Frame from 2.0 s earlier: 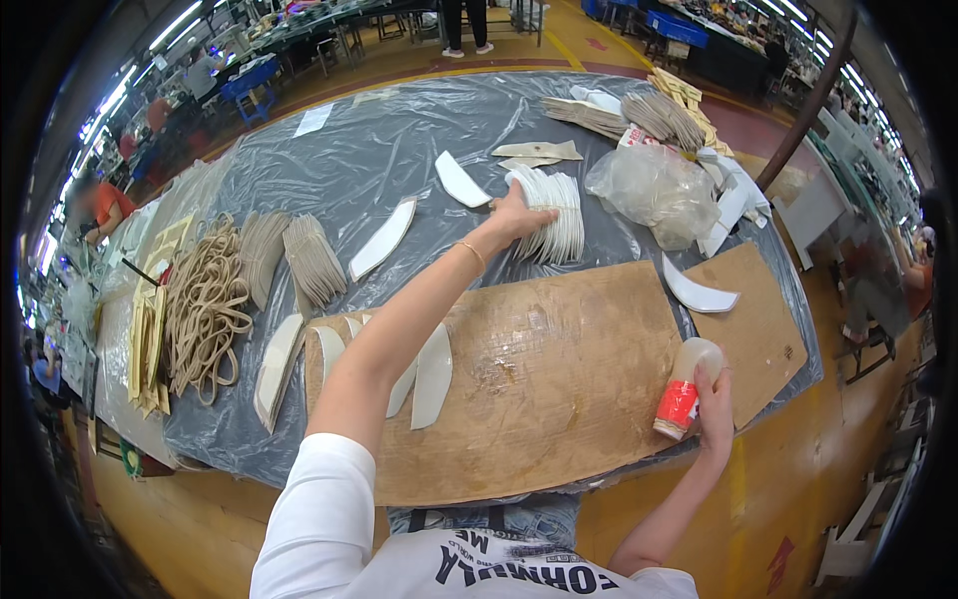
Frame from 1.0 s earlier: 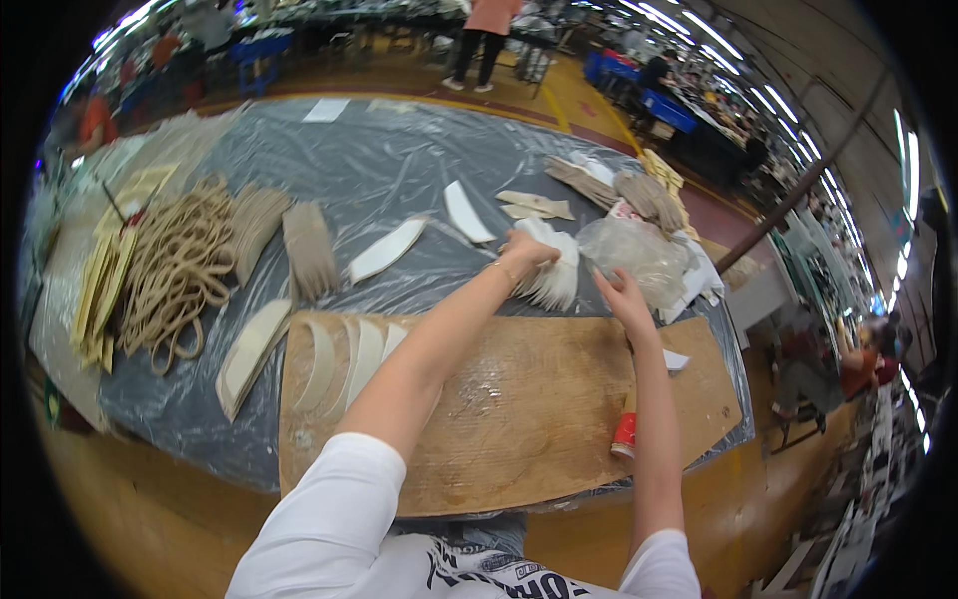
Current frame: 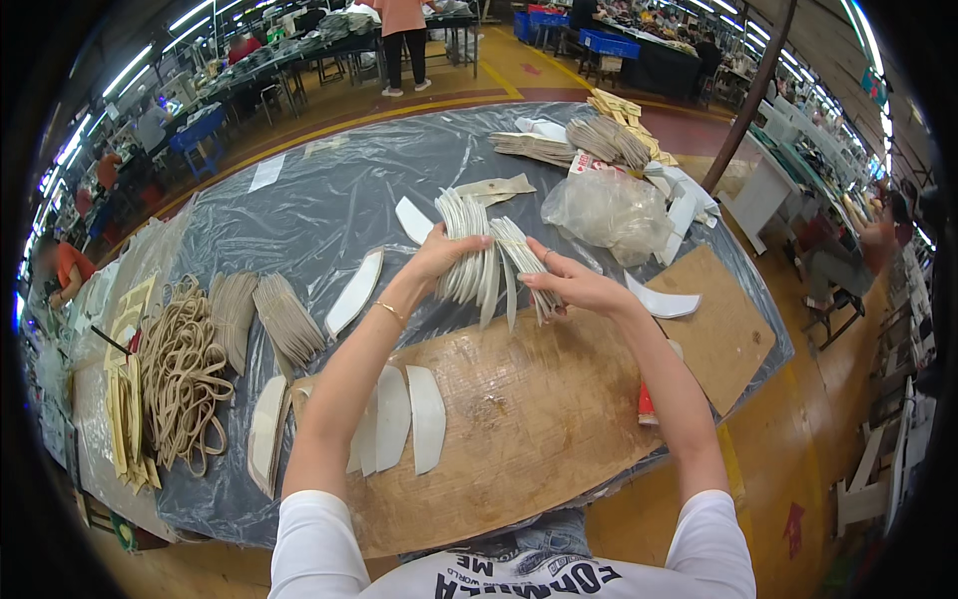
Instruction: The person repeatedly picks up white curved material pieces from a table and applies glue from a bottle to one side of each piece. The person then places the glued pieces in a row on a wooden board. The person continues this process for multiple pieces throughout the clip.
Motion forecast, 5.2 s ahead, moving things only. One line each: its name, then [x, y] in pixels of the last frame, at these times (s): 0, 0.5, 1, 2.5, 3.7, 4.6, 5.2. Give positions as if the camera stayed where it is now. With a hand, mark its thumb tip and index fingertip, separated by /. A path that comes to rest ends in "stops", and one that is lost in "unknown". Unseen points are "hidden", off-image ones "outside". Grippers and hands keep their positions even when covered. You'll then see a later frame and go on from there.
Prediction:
glue bottle with red label: [651, 392] [651, 392] [651, 392] [651, 392] [651, 392] [652, 383] [669, 380]
small stack of white curved pieces: hidden hidden hidden [571, 390] [587, 298] [596, 300] [589, 321]
left hand: [486, 239]/[469, 228] [517, 256]/[511, 237] [512, 263]/[469, 240] [412, 380]/[397, 362] [565, 344]/[567, 275] [598, 306]/[578, 283] [588, 301]/[584, 304]
right hand: [525, 285]/[535, 245] [523, 265]/[539, 231] [519, 273]/[528, 245] [574, 434]/[597, 381] [610, 354]/[616, 288] [650, 365]/[684, 338] [677, 372]/[672, 359]

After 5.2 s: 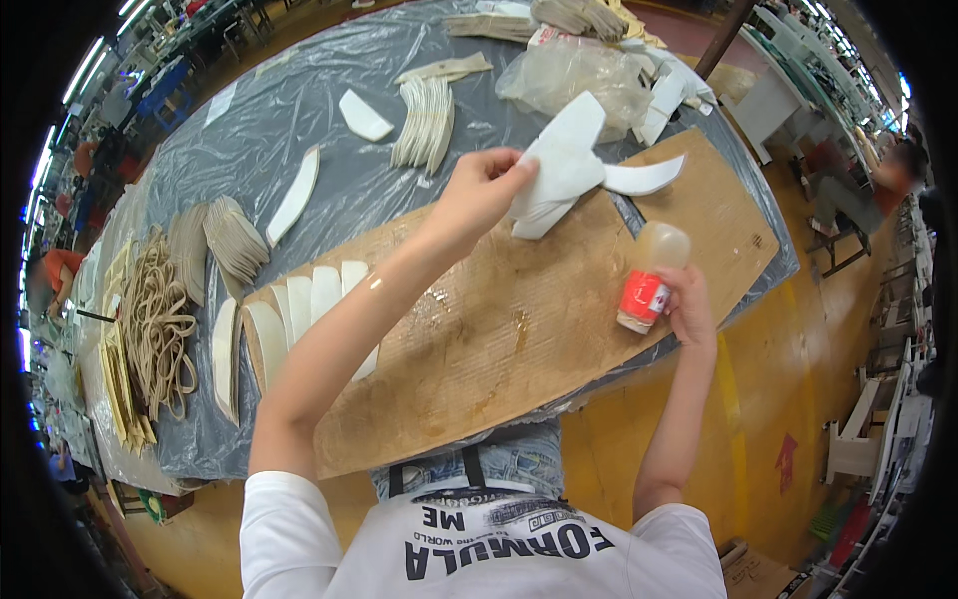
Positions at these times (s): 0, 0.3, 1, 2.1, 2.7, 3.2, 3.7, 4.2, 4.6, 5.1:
glue bottle with red label: [651, 277] [675, 315] [573, 317] [474, 374] [563, 344] [563, 302] [599, 340] [529, 391] [675, 340] [646, 326]
white curved piece: [561, 144] [513, 351] [490, 360] [513, 338] [495, 355] [514, 353] [518, 349] [502, 355] [519, 359] [390, 302]
left hand: [538, 174]/[538, 180] [492, 371]/[493, 345] [464, 430]/[455, 397] [425, 425]/[429, 396] [444, 384]/[455, 363] [483, 348]/[487, 341] [474, 354]/[485, 346] [472, 340]/[477, 341] [508, 347]/[499, 342] [367, 292]/[356, 289]
right hand: [661, 268]/[657, 253] [701, 317]/[671, 269] [540, 330]/[612, 279] [455, 394]/[502, 328] [533, 355]/[604, 308] [528, 316]/[600, 268] [590, 339]/[625, 305] [533, 386]/[536, 325] [711, 338]/[662, 294] [685, 323]/[636, 285]

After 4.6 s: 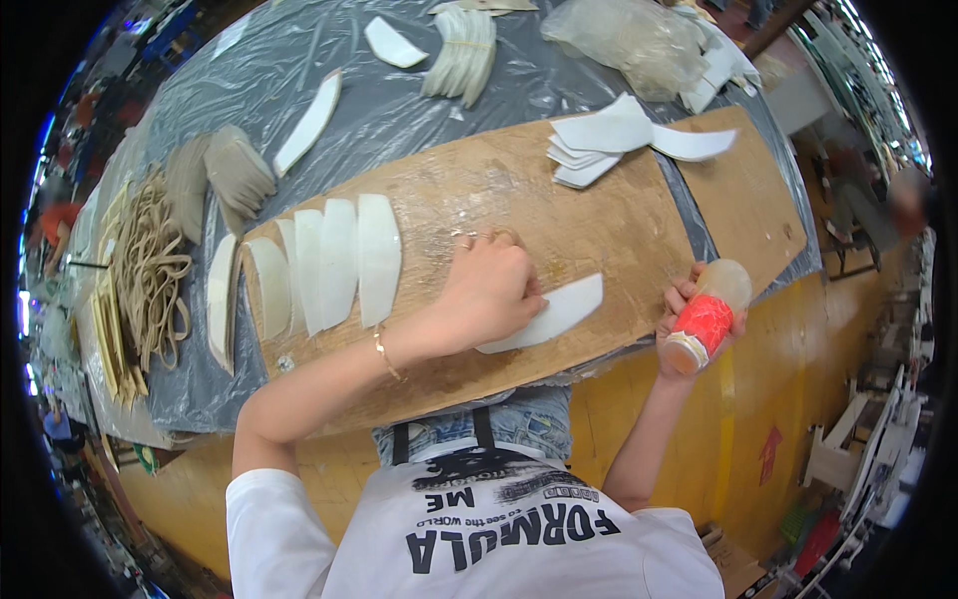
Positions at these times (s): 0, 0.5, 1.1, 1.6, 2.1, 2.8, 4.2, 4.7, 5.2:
glue bottle with red label: [707, 316] [681, 298] [673, 299] [689, 310] [665, 252] [599, 288] [610, 251] [648, 256] [593, 351]
white curved piece: [548, 316] [412, 242] stops
white curved piece: [602, 132] [602, 132] [618, 130] [567, 273] [559, 289] [532, 298] [536, 299] [543, 296] [556, 289]
left hand: [537, 302]/[526, 295] [385, 229]/[373, 226] [572, 137]/[551, 123] [520, 296]/[510, 292] [494, 314]/[518, 286] [460, 297]/[502, 291] [446, 348]/[475, 312] [450, 339]/[468, 313] [512, 273]/[518, 266]
right hand: [742, 321]/[697, 266] [720, 300]/[673, 253] [715, 296]/[668, 251] [731, 319]/[687, 264] [635, 250]/[699, 231] [552, 296]/[631, 255] [566, 263]/[645, 216] [604, 260]/[686, 230] [616, 359]/[601, 299]

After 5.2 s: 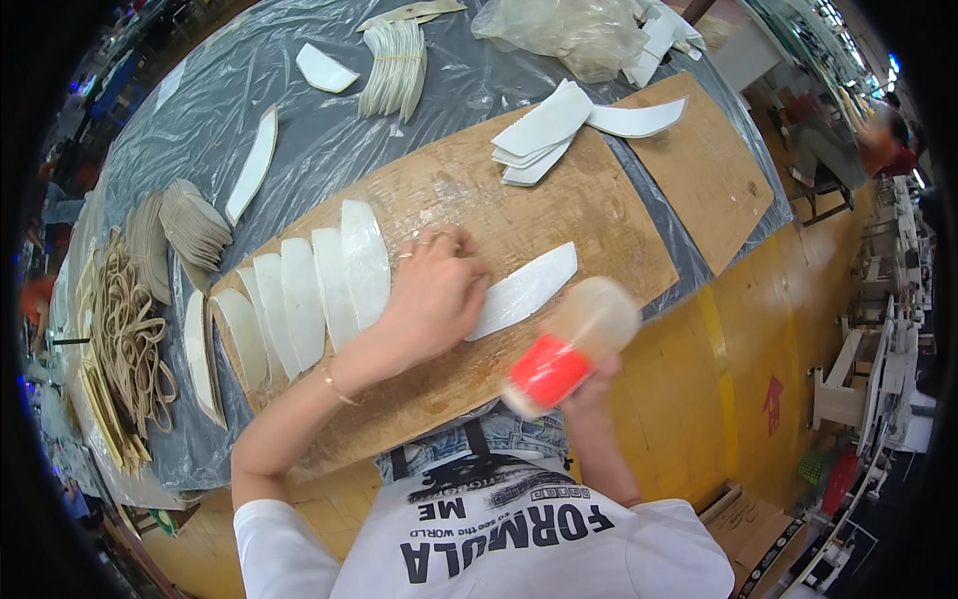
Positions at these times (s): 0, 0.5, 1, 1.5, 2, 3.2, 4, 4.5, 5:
glue bottle with red label: [570, 347] [634, 280] [637, 279] [621, 268] [610, 266] [598, 264] [638, 277] [651, 248] [596, 260]
white curved piece: [522, 292] [527, 287] [506, 301] [429, 242] [398, 253] stops
white curved piece: hidden hidden hidden hidden hidden [561, 110] [565, 201] [537, 287] [517, 296]
left hand: [475, 284]/[481, 275] [500, 300]/[487, 286] [482, 291]/[473, 298] [415, 249]/[407, 255] [362, 265]/[365, 250] [556, 117]/[549, 91] [549, 193]/[545, 175] [485, 324]/[501, 290] [486, 349]/[493, 312]
right hand: [594, 352]/[570, 292] [668, 279]/[632, 252] [670, 279]/[635, 252] [637, 280]/[636, 237] [621, 273]/[622, 238] [606, 271]/[610, 240] [662, 280]/[641, 251] [633, 247]/[682, 220] [554, 277]/[627, 221]

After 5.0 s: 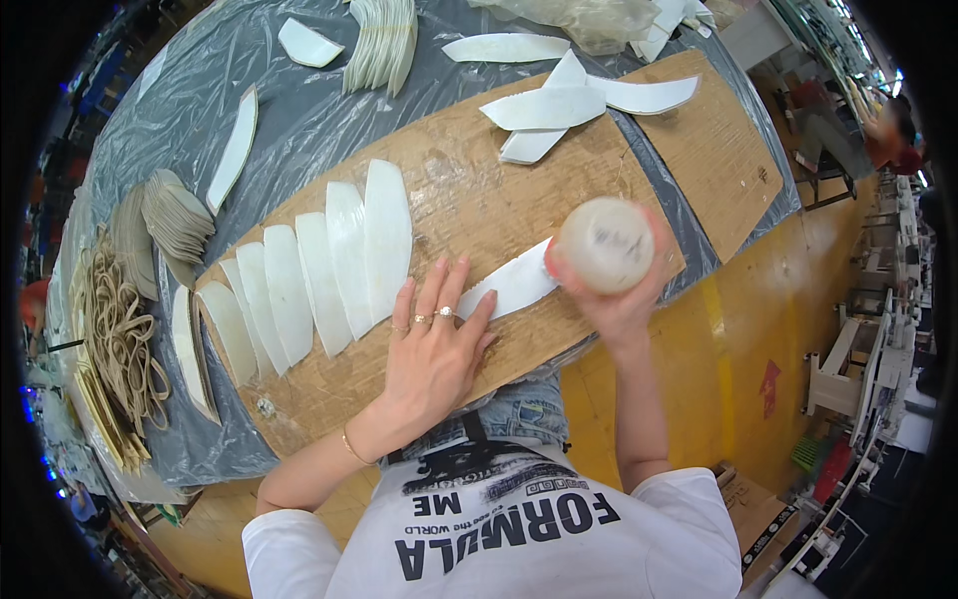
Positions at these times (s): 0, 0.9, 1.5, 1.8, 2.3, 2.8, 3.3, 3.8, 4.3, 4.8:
glue bottle with red label: [602, 247] [642, 228] [533, 265] [476, 312] [601, 221] [673, 254] [571, 294] [672, 266] [675, 265] [677, 256]
white curved piece: [516, 285] [516, 281] [487, 298] [540, 265] [514, 284] [541, 271] [527, 271] [557, 258] [550, 248] [191, 369]
left hand: [483, 337]/[490, 299] [457, 351]/[462, 317] [450, 354]/[460, 320] [373, 352]/[378, 317] [465, 268]/[476, 255] [520, 249]/[514, 247] [516, 249]/[510, 250] [546, 250]/[514, 235] [523, 234]/[507, 231] [177, 355]/[176, 360]
right hand: [556, 264]/[637, 206] [605, 227]/[689, 201] [485, 288]/[561, 221] [445, 330]/[497, 256] [553, 236]/[641, 186] [669, 246]/[700, 227] [548, 316]/[599, 245] [715, 267]/[658, 215] [714, 266]/[662, 214] [714, 258]/[663, 209]

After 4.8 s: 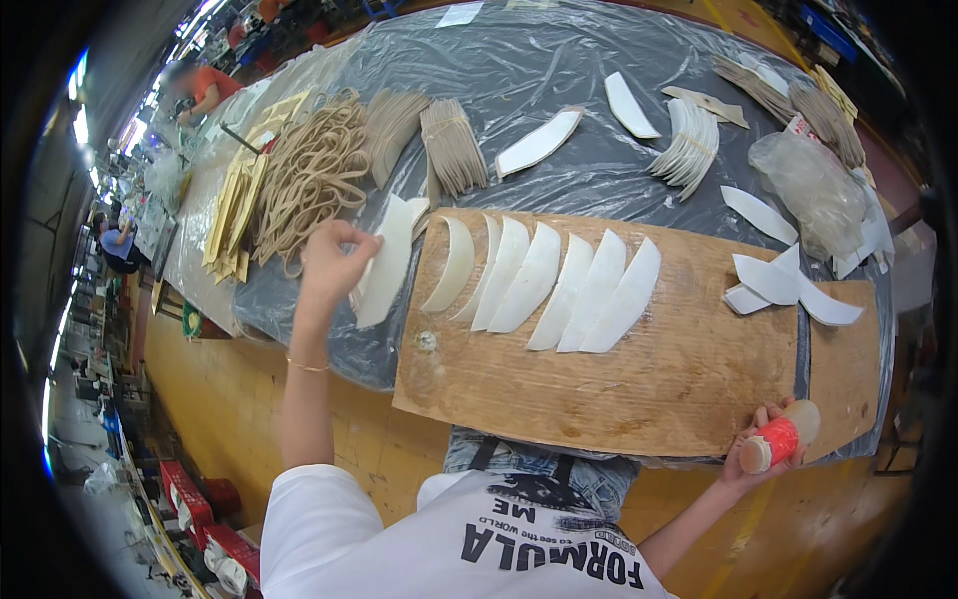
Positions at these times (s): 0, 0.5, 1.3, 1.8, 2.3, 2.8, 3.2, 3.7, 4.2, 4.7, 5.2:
glue bottle with red label: [780, 436] [779, 439] [764, 443] [774, 480] [770, 432] [669, 461] [774, 428] [674, 425] [708, 462] [783, 457] [776, 452]
white curved piece: [388, 261] [422, 264] stops
white curved piece: [766, 279] [766, 279] [779, 279] [710, 431] [688, 423] [689, 416] [685, 419] [722, 416] [687, 417] [701, 425] [693, 444]
left hand: [379, 241]/[368, 243] [393, 243]/[388, 245] [753, 283]/[752, 255] [680, 433]/[684, 412] [623, 445]/[646, 420] [604, 439]/[626, 412] [605, 445]/[623, 416] [571, 383]/[591, 359] [644, 386]/[662, 379] [678, 418]/[686, 401] [687, 421]/[683, 415]
right hand: [803, 450]/[791, 397] [801, 453]/[790, 398] [794, 460]/[782, 401] [791, 498]/[799, 441] [746, 417]/[806, 427] [632, 452]/[719, 449] [751, 413]/[810, 425] [629, 420]/[717, 404] [668, 451]/[747, 448] [794, 449]/[810, 453] [793, 457]/[790, 442]

